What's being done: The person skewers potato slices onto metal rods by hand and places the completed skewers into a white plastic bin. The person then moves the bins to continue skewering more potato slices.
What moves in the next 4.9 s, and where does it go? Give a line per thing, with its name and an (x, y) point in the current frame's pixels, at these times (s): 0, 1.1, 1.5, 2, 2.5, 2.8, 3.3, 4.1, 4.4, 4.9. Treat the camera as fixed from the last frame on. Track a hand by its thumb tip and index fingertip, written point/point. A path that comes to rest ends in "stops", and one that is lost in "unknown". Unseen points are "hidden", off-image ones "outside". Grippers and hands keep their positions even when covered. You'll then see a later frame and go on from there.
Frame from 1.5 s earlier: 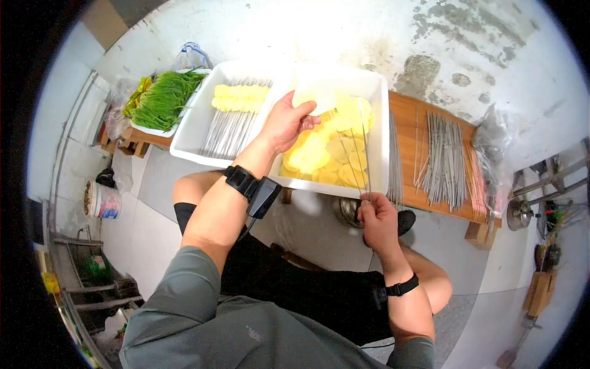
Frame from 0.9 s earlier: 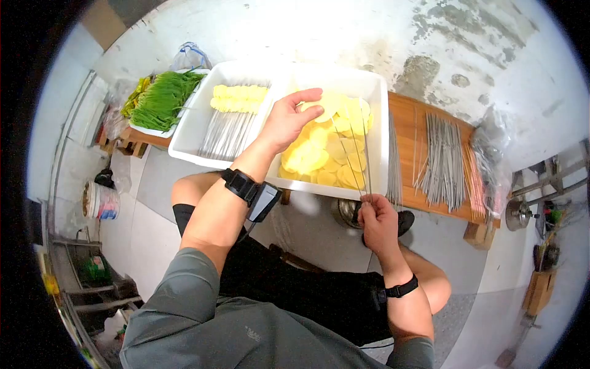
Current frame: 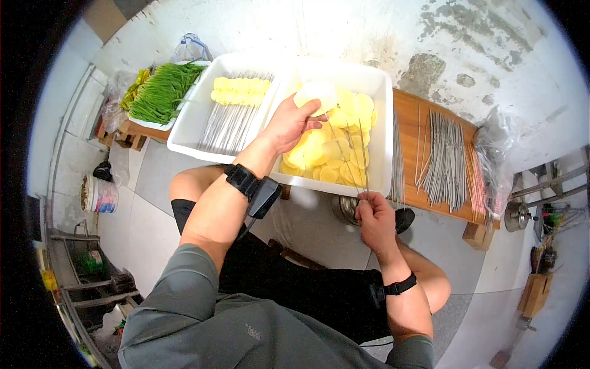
large yellow potato slice: (315, 97) (306, 94) (306, 97) (326, 104) (331, 105) (331, 106) (337, 110) (341, 112) stops
round yellow potato slice: (336, 149) (336, 147) (336, 148) (338, 145) (339, 146) (340, 145) (342, 142) (350, 139) stops
left hand: (319, 100)/(324, 95) (314, 96)/(317, 91) (317, 96)/(319, 93) (329, 101)/(329, 93) (333, 103)/(332, 96) (333, 102)/(332, 95) (341, 112)/(338, 102) (351, 119)/(354, 114) (347, 119)/(354, 120) (348, 125)/(356, 124)

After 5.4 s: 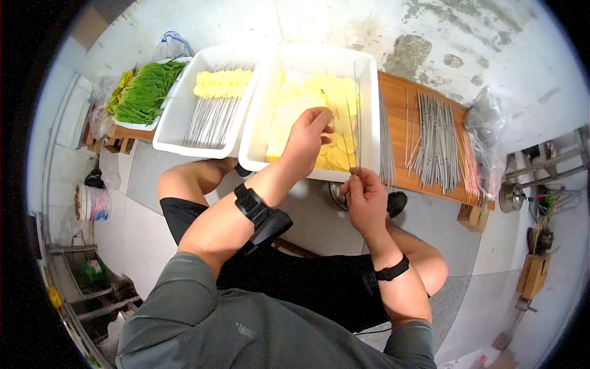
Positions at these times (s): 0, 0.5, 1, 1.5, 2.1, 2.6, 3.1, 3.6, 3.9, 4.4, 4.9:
bunch of thin metal skewers: (353, 150) (346, 154) (338, 157) (336, 157) (338, 158) stops
large yellow potato slice: (318, 94) (309, 91) (291, 75) (288, 70) (291, 69) (296, 68) (301, 69) stops
round yellow potato slice: (332, 122) (321, 116) (304, 96) (301, 90) (304, 89) (309, 88) (313, 92) stops
left hand: (324, 111)/(326, 111) (316, 105)/(323, 104) (298, 85)/(303, 85) (295, 78)/(299, 76) (297, 79)/(301, 79) (305, 78)/(307, 78) (310, 81)/(313, 81) (308, 79)/(311, 76) (310, 79)/(312, 77) (308, 78)/(312, 73) (310, 78)/(315, 69)
right hand: (352, 176)/(348, 171) (352, 177)/(352, 170) (343, 183)/(344, 185) stops

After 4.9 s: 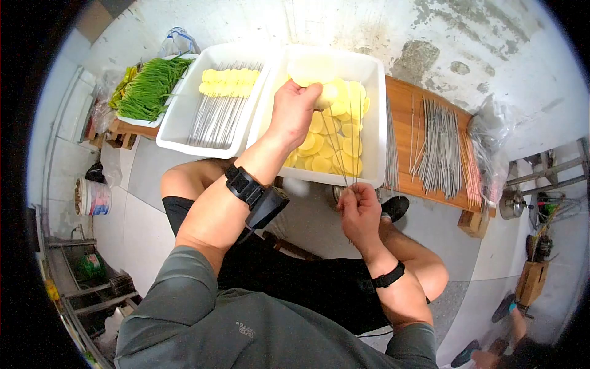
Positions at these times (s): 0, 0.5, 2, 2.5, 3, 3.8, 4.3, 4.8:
bunch of thin metal skewers: (348, 161) (350, 161) (353, 159) (353, 160) (356, 156) (391, 142) (381, 122) (394, 112)
large yellow potato slice: (312, 71) (320, 77) (325, 74) (325, 72) (340, 87) (230, 33) (259, 71) hidden
round yellow potato slice: (324, 95) (331, 102) (333, 94) (332, 93) (347, 110) (239, 53) (260, 86) hidden
left hand: (321, 82)/(326, 73) (326, 89)/(329, 77) (318, 77)/(333, 79) (320, 74)/(332, 78) (339, 91)/(348, 97) (239, 39)/(241, 38) (253, 83)/(253, 84) (262, 69)/(258, 64)
right hand: (346, 189)/(347, 190) (349, 187)/(350, 188) (354, 184)/(354, 184) (352, 185)/(352, 187) (355, 179)/(355, 181) (379, 167)/(377, 171) (372, 142)/(372, 147) (391, 132)/(386, 133)

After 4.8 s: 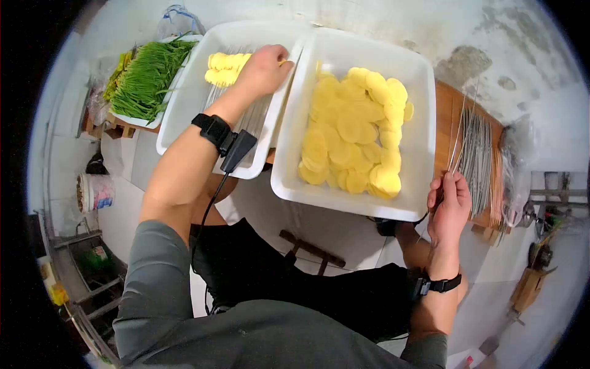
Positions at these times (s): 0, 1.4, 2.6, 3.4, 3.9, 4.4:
bunch of thin metal skewers: (456, 148) (390, 185) (387, 188) (388, 192) (392, 191) (393, 191)
left hand: (290, 60)/(283, 53) (373, 114)/(369, 112) (370, 106)/(364, 107) (370, 114)/(360, 111) (375, 116)/(371, 104) (378, 117)/(374, 107)
right hand: (449, 171)/(443, 170) (395, 217)/(392, 213) (393, 224)/(390, 217) stops

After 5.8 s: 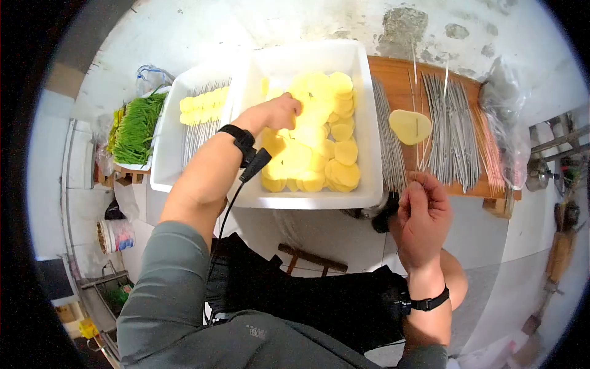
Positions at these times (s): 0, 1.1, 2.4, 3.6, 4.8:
bunch of thin metal skewers: (420, 148) (429, 146) (418, 149) (399, 155) (328, 175)
oval yellow potato slice: (410, 126) (419, 125) (405, 128) (389, 132) (311, 176)
pale yellow potato slice: hidden hidden (301, 84) (305, 96) (249, 103)
left hand: (293, 121)/(294, 105) (312, 83)/(310, 87) (305, 83)/(303, 77) (297, 90)/(297, 89) (255, 105)/(259, 94)
right hand: (414, 182)/(410, 174) (423, 179)/(419, 170) (410, 182)/(408, 173) (400, 186)/(395, 178) (342, 213)/(339, 208)

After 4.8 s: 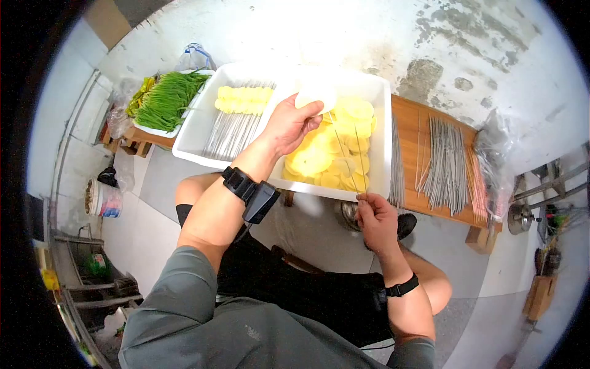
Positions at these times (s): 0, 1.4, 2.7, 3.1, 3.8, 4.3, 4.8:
bunch of thin metal skewers: (354, 169) (358, 171) (365, 170) (363, 167) (366, 168) stops
oval yellow potato slice: (341, 167) (343, 165) (354, 158) (354, 156) (351, 156) (351, 156) (356, 157)
pale yellow potato slice: (315, 98) (326, 107) (345, 122) (347, 126) stops
left hand: (321, 100)/(323, 94) (332, 102)/(333, 96) (350, 120)/(350, 117) (349, 124)/(353, 121) (353, 130)/(354, 125) (353, 131)/(355, 123) (345, 139)/(337, 128)
right hand: (360, 200)/(357, 197) (357, 200)/(353, 196) (366, 192)/(362, 190) (367, 188)/(362, 187) (363, 186)/(360, 186) (361, 185)/(359, 185) (365, 182)/(362, 181)

